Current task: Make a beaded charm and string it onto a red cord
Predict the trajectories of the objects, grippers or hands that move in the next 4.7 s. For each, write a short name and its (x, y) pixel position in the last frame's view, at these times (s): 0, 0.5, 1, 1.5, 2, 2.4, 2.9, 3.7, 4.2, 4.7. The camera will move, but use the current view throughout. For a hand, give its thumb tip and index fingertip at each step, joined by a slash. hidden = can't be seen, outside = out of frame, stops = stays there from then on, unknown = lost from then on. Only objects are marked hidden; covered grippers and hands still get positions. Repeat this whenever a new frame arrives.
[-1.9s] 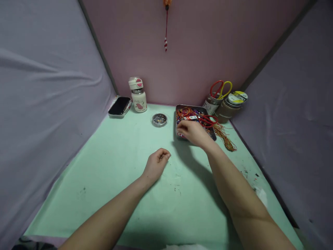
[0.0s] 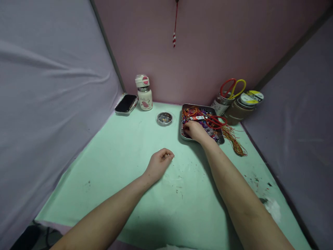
right hand: (186, 129)/(184, 131) (187, 133)/(185, 132) (176, 151)/(176, 148) (175, 153)/(177, 151) (175, 153)/(176, 152) (174, 154)/(175, 153) (175, 154)/(172, 155) (177, 153)/(175, 156) (178, 150)/(176, 152) (210, 139)/(210, 133)

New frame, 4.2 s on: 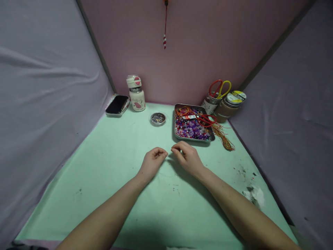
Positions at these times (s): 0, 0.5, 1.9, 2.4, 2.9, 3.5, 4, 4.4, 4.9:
right hand: (173, 149)/(171, 151) (202, 137)/(202, 132) (196, 128)/(197, 128) (178, 120)/(188, 115) (182, 130)/(182, 128) (181, 129)/(172, 125) (197, 123)/(191, 117) (192, 129)/(188, 131) (198, 120)/(197, 116)

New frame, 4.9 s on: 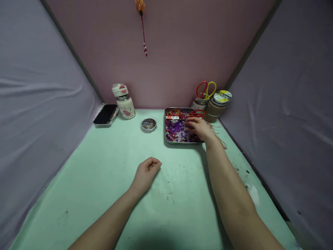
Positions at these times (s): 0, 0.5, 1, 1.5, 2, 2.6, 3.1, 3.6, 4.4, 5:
right hand: (188, 123)/(186, 119) (181, 132)/(180, 133) (180, 135)/(177, 136) (180, 137)/(178, 137) (187, 127)/(186, 128) (182, 133)/(179, 134) (180, 135)/(179, 137) (180, 125)/(179, 129) (164, 161)/(165, 158) (162, 163)/(164, 160)

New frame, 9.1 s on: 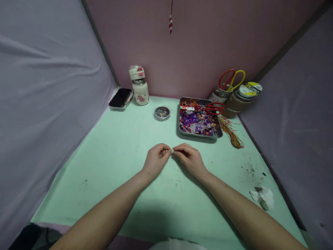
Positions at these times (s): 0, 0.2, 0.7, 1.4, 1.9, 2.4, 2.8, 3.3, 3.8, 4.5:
right hand: (176, 152)/(173, 151) (177, 151)/(173, 150) (180, 151)/(174, 144) (179, 151)/(175, 147) (198, 123)/(197, 125) (195, 125)/(195, 126) (194, 127)/(194, 128) (185, 141)/(185, 140) (178, 151)/(178, 149) (178, 152)/(179, 150)

